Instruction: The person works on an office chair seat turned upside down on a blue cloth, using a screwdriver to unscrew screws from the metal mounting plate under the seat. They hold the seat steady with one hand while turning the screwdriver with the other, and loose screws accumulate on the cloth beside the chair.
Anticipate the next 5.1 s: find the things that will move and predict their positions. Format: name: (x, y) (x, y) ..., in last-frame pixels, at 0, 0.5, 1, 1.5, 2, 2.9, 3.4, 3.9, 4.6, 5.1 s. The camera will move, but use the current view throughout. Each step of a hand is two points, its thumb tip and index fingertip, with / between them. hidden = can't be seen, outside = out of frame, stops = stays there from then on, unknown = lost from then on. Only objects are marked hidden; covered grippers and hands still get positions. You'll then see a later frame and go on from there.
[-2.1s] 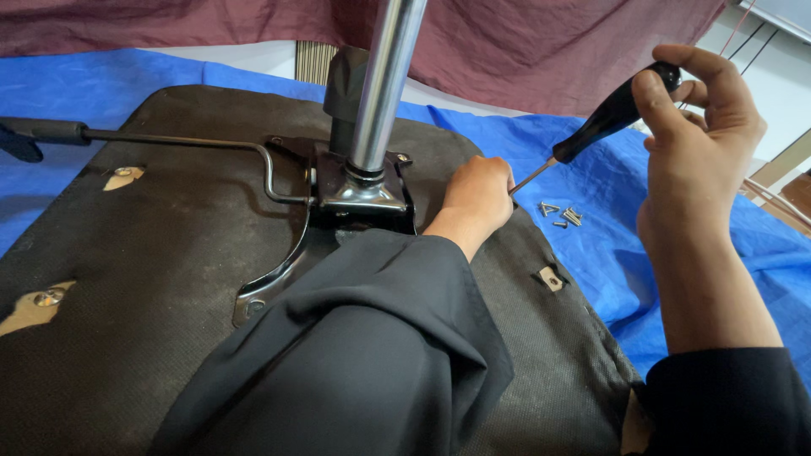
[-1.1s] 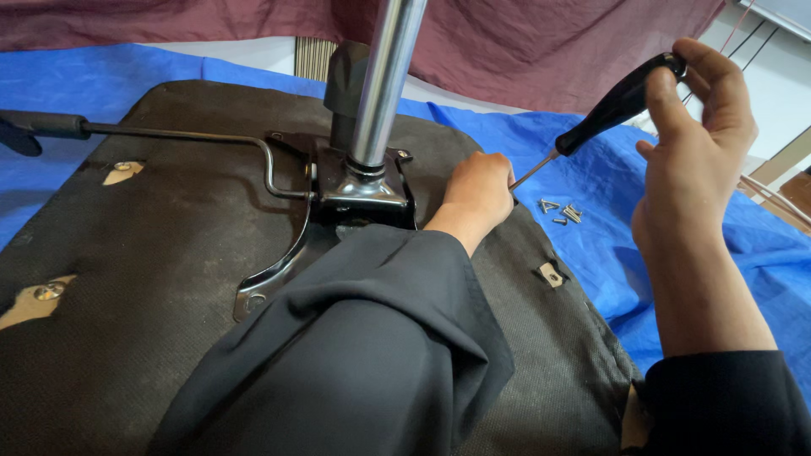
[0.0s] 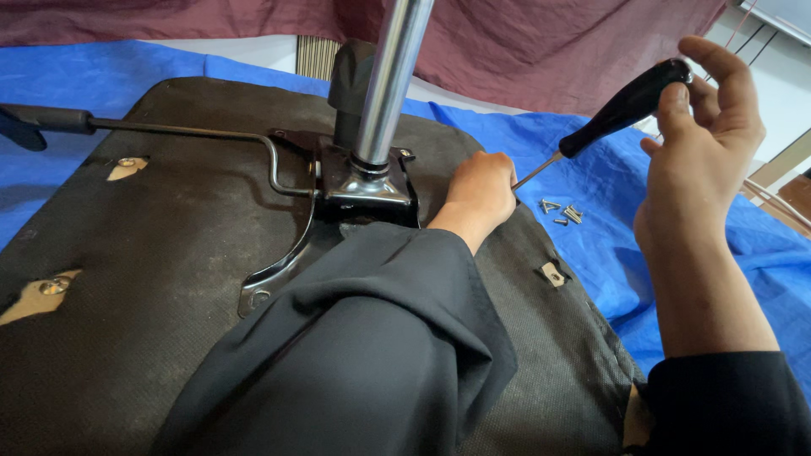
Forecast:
right hand: (665, 85)/(681, 52) (670, 79)/(683, 51) (668, 74)/(684, 58) (661, 76)/(688, 55) (660, 84)/(683, 53) (668, 91)/(689, 57) (659, 89)/(683, 60) (651, 77)/(671, 57) (670, 83)/(682, 60) (644, 80)/(672, 56)

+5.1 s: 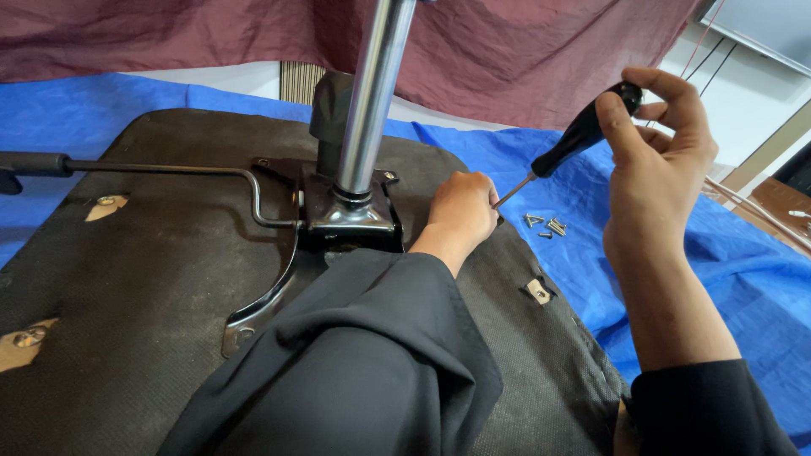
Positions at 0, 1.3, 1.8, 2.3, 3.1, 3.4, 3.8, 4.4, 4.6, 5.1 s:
black-handled screwdriver: (573, 141) (574, 139) (570, 135) (573, 133) (573, 136) (576, 139) (569, 132) (559, 111) (552, 111) (542, 108)
right hand: (608, 104)/(632, 81) (610, 98)/(631, 70) (618, 103)/(632, 75) (614, 106)/(628, 79) (617, 109)/(639, 71) (605, 101)/(637, 68) (602, 79)/(623, 62) (595, 66)/(600, 38) (575, 66)/(603, 35) (569, 54)/(578, 34)

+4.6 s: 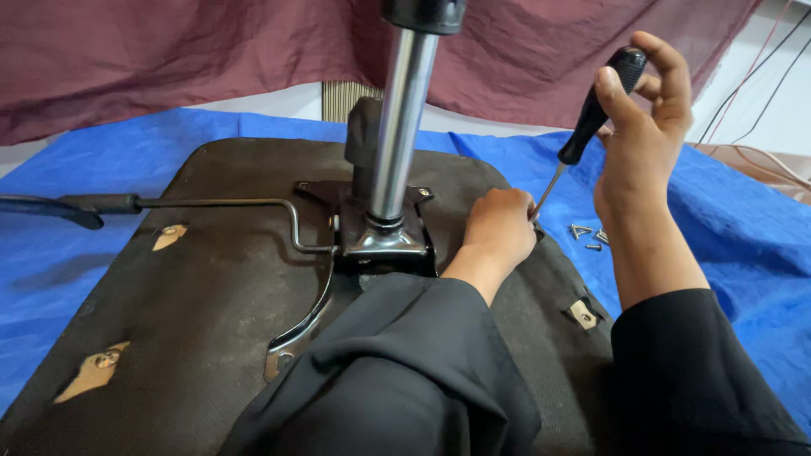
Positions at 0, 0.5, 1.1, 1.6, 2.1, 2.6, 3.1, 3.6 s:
left hand: (527, 221)/(532, 216) (527, 218)/(530, 217) (542, 212)/(529, 210) (546, 209)/(535, 206) (547, 204)/(542, 200) (548, 207)/(547, 198) (544, 212)/(533, 206) (543, 211)/(537, 208)
right hand: (611, 75)/(641, 41) (604, 63)/(614, 41) (624, 65)/(642, 41) (614, 73)/(615, 59) (612, 82)/(590, 98) (623, 92)/(598, 93) (585, 117)/(579, 121) (578, 125)/(575, 125)

